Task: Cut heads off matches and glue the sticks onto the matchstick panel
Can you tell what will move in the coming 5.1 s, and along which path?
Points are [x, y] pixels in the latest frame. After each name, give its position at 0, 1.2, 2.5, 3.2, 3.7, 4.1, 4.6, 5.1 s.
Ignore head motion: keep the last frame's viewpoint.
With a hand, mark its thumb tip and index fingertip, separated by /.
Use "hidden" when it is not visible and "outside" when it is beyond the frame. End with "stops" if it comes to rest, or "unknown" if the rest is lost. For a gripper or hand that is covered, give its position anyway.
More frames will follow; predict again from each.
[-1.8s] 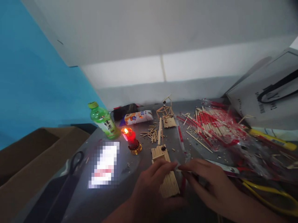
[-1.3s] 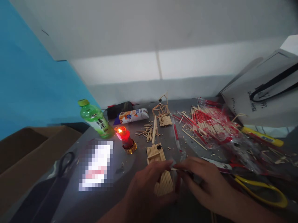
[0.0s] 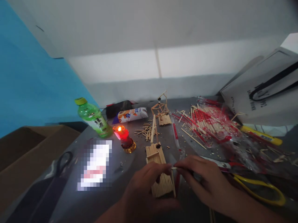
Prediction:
short wooden matchstick: [173, 183] [174, 183] [175, 165] [174, 170] [172, 168] [170, 158] [153, 157] [150, 156]
thin glue applicator stick: [177, 168] [178, 170] [193, 163] [200, 166] stops
left hand: [183, 212]/[171, 170] [182, 210]/[172, 174] [171, 169]/[169, 172] [171, 172]/[170, 169] [168, 171]/[170, 168] [147, 154]/[148, 152] [156, 187]/[150, 150] [152, 178]/[149, 155]
right hand: [183, 173]/[174, 171] [183, 175]/[172, 172] [191, 167]/[184, 162] [207, 205]/[206, 207] [181, 166]/[176, 170] [179, 157]/[175, 160] [163, 155]/[157, 155] [160, 154]/[154, 155]

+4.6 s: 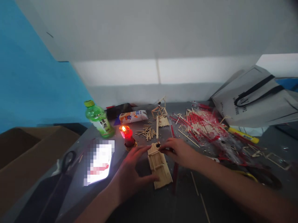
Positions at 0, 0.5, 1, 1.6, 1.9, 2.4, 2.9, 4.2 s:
wooden matchstick: [195, 183] [195, 183] [195, 183] [195, 183] [195, 183] [195, 183] [195, 183] [187, 177]
left hand: [158, 179]/[152, 148] [154, 172]/[151, 152] [154, 169]/[151, 153] [153, 169]/[152, 153] [152, 169]/[151, 154] [151, 170]/[151, 153] [151, 170]/[150, 153] [193, 187]/[197, 190]
right hand: [163, 152]/[158, 152] [160, 151]/[155, 153] [161, 151]/[155, 151] [164, 149]/[159, 150] [163, 151]/[159, 150] [163, 152]/[158, 151] [163, 151]/[159, 150] [192, 181]/[190, 187]

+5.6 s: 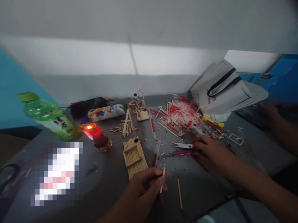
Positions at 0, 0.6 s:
right hand: [195, 153]/[193, 153] [205, 155]/[197, 149]

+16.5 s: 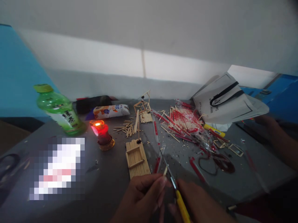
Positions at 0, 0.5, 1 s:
wooden matchstick: [165, 174] [163, 176] [164, 185]
left hand: [169, 180]/[168, 209] [167, 177]/[172, 183] [172, 186]/[173, 188]

